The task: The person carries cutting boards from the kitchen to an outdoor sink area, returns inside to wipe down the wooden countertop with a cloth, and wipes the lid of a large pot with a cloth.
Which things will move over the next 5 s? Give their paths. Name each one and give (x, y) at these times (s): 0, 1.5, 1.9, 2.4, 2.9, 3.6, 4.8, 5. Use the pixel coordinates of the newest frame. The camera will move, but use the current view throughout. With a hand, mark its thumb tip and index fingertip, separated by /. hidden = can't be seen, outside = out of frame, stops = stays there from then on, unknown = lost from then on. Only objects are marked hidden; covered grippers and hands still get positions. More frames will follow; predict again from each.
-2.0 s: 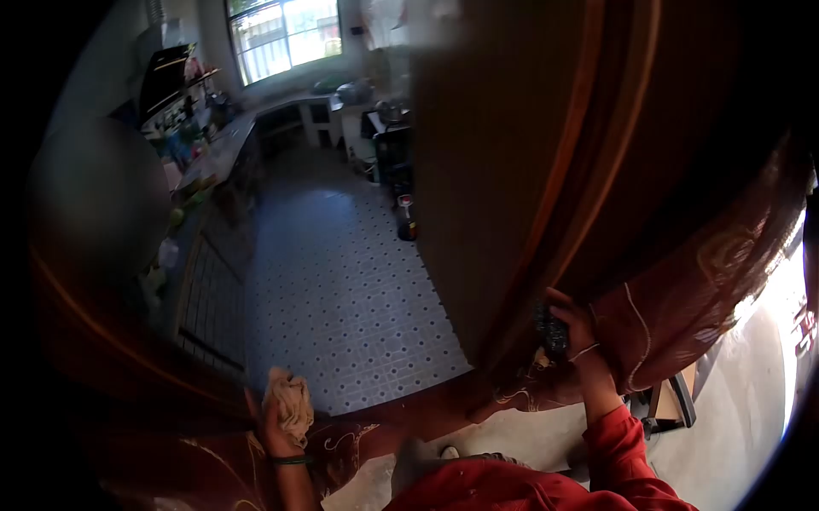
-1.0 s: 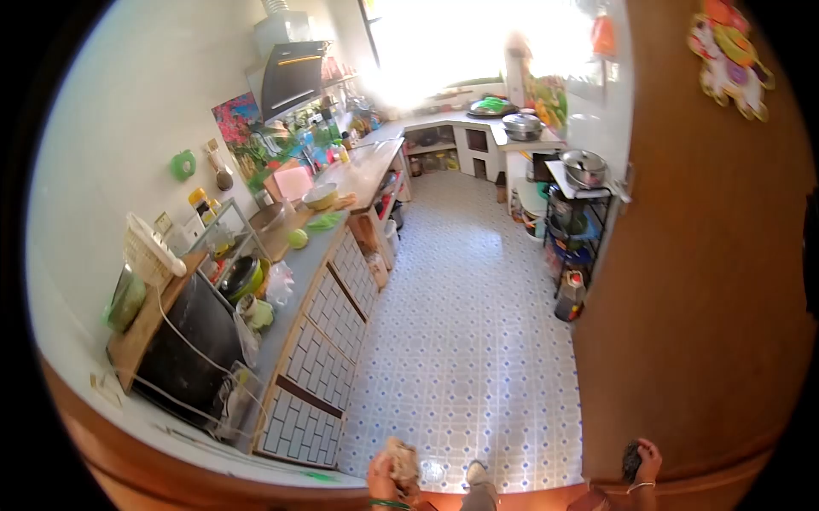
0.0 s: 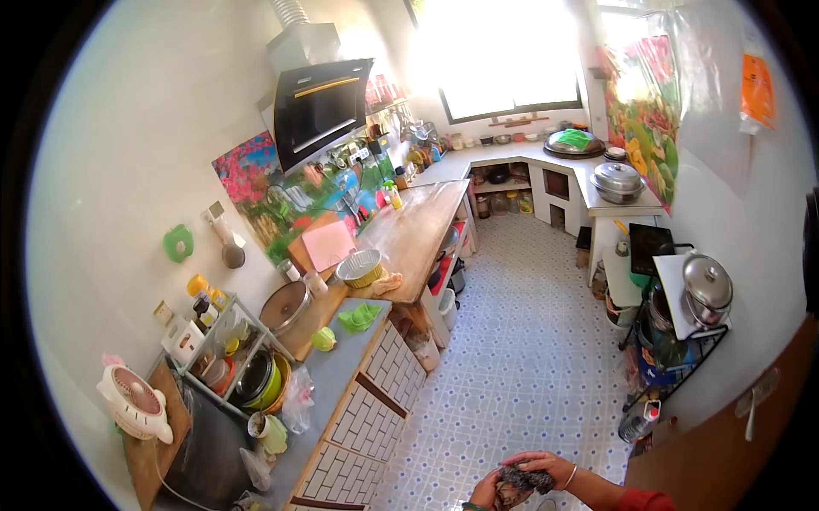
beige cleaning cloth: (512, 492) (444, 245) (427, 220) (416, 221) (417, 231) (412, 237) stops
steel wool scourer: (527, 479) (498, 231) (477, 209) (449, 193) (439, 194) stops
left hand: (497, 467)/(509, 475) (433, 243)/(439, 243) (422, 218)/(425, 220) (411, 220)/(412, 223) (415, 231)/(410, 237) (408, 250)/(407, 252) stops
right hand: (521, 466)/(505, 464) (496, 222)/(494, 225) (475, 203)/(473, 205) (447, 188)/(445, 188) (406, 195)/(403, 194) (344, 222)/(339, 216) (335, 226)/(336, 225) (334, 222)/(336, 221)

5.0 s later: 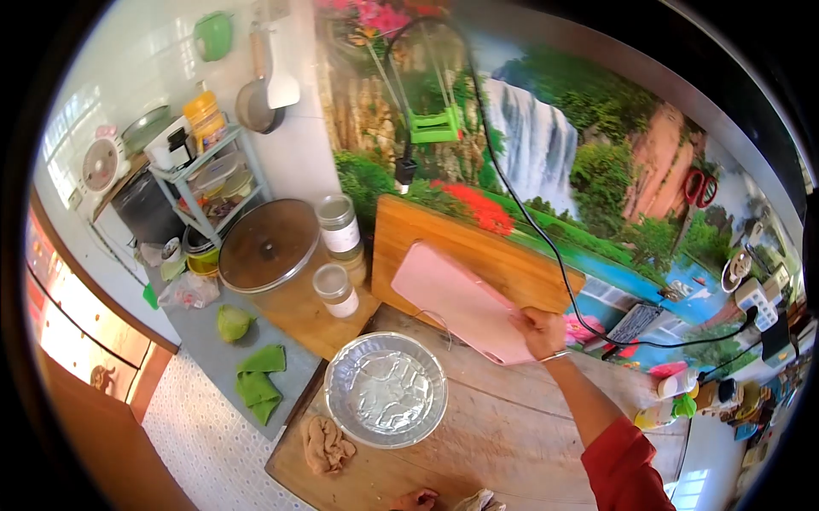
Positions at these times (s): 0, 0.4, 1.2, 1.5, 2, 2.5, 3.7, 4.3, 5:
pink plastic cutting board: (463, 303) (560, 370) (547, 426) (544, 432) (537, 444) (506, 451) (329, 423) (344, 425) hidden
wooden cutting board: (471, 258) (471, 258) (471, 258) (471, 258) (471, 258) (471, 258) (462, 283) (454, 292) hidden
left hand: (432, 496)/(434, 493) (433, 497)/(434, 496) outside outside outside outside (304, 485)/(298, 467) (317, 482)/(320, 470) unknown
right hand: (514, 319)/(526, 321) (621, 405)/(628, 416) (635, 502)/(627, 500) outside outside (612, 502)/(596, 503) (503, 276)/(515, 250) (488, 292)/(501, 272) unknown

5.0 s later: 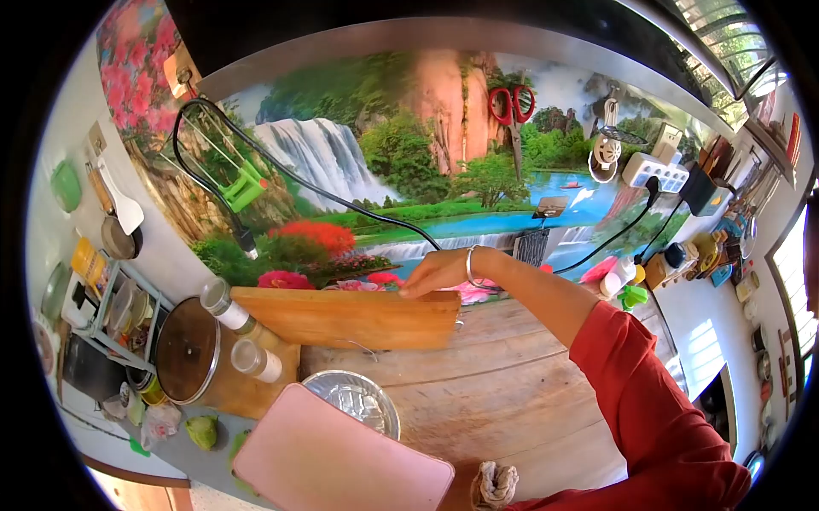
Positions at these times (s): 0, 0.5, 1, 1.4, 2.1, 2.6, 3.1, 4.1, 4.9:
pink plastic cutting board: hidden hidden hidden (354, 492) outside hidden hidden hidden hidden

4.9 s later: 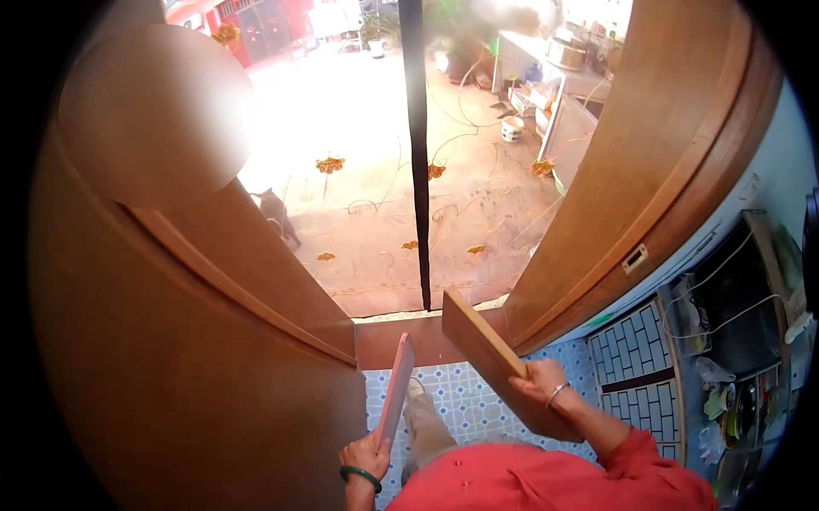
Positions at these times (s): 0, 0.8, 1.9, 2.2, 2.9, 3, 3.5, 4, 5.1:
pink plastic cutting board: (394, 393) (396, 204) (348, 163) (393, 128) (465, 83) (480, 77) (546, 59) (582, 64) (597, 101)
wooden cutting board: (503, 368) (455, 206) (510, 163) (525, 137) (549, 96) (555, 91) (588, 90) (605, 99) (610, 111)
maroon floral mesh door curtain: (417, 147) (421, 101) (593, 123) (583, 113) (562, 96) stops
left hand: (387, 441)/(382, 435) (379, 237)/(379, 231) (337, 171)/(333, 173) unknown
right hand: (513, 380)/(525, 376) (461, 204)/(472, 207) (520, 155)/(525, 163) unknown

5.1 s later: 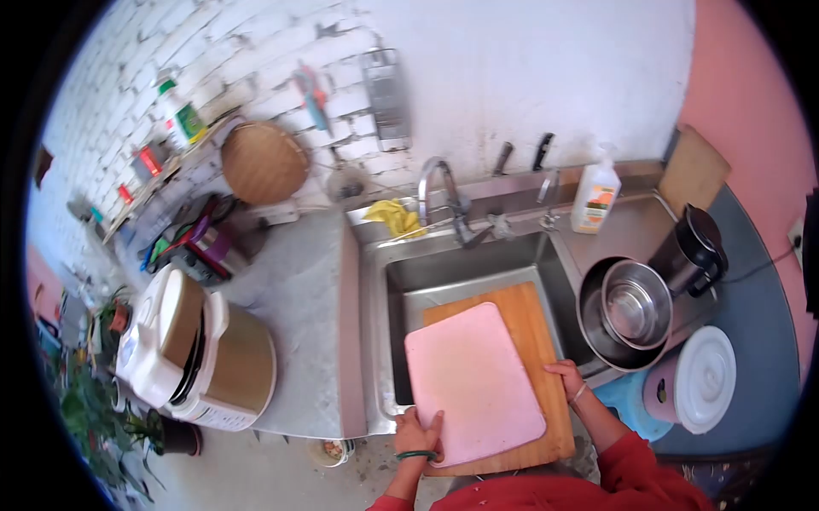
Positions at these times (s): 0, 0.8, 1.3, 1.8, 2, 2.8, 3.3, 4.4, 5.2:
pink plastic cutting board: (472, 383) (379, 381) (338, 382) (328, 386) (321, 384) (300, 360) (305, 347) hidden hidden
wooden cutting board: (522, 358) (482, 354) (403, 368) (394, 368) (390, 363) (364, 343) (353, 334) hidden hidden
left hand: (441, 416)/(415, 408) (346, 438)/(314, 420) (296, 439)/(281, 439) (274, 448)/(267, 448) (268, 443)/(255, 445) (245, 419)/(232, 423) (237, 407)/(231, 408) (526, 474)/(522, 469) (677, 505)/(678, 501)
right hand: (548, 367)/(540, 369) (497, 369)/(482, 368) (413, 375)/(406, 377) (400, 362)/(389, 370) (379, 375)/(378, 373) (351, 355)/(355, 347) (358, 328)/(362, 331) outside unknown

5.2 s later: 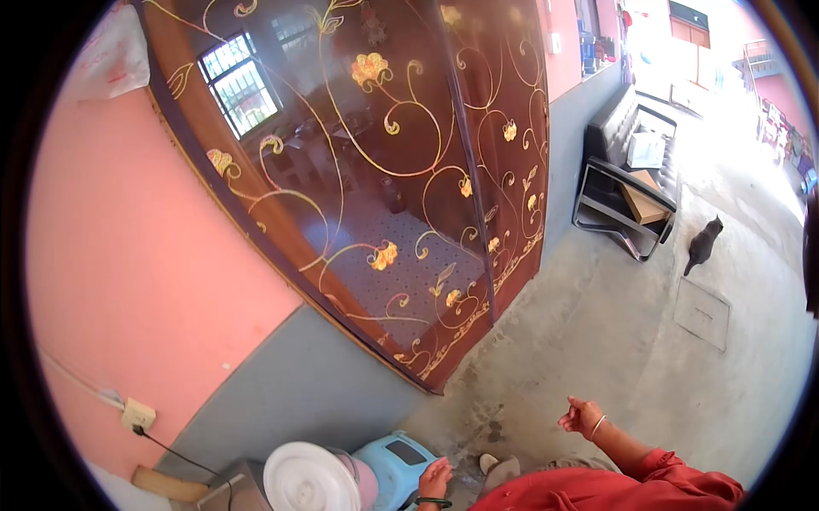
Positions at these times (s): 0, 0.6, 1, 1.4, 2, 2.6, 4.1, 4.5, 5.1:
maroon floral mesh door curtain: (422, 179) (422, 179) (415, 157) (391, 194) (542, 152) hidden hidden hidden hidden
left hand: (448, 467)/(444, 460) (475, 343)/(472, 334) (486, 197)/(481, 184) (404, 179)/(385, 180) (364, 183)/(350, 188) (375, 169)/(358, 178) (289, 167)/(287, 170) (270, 177)/(269, 180) (257, 172)/(256, 174)
right hand: (572, 397)/(573, 413) (573, 350)/(570, 358) (590, 268)/(588, 275) (561, 249)/(558, 254) (477, 150)/(477, 147) (423, 153)/(420, 155) (307, 156)/(308, 160) (289, 168)/(292, 172) (282, 163)/(284, 167)

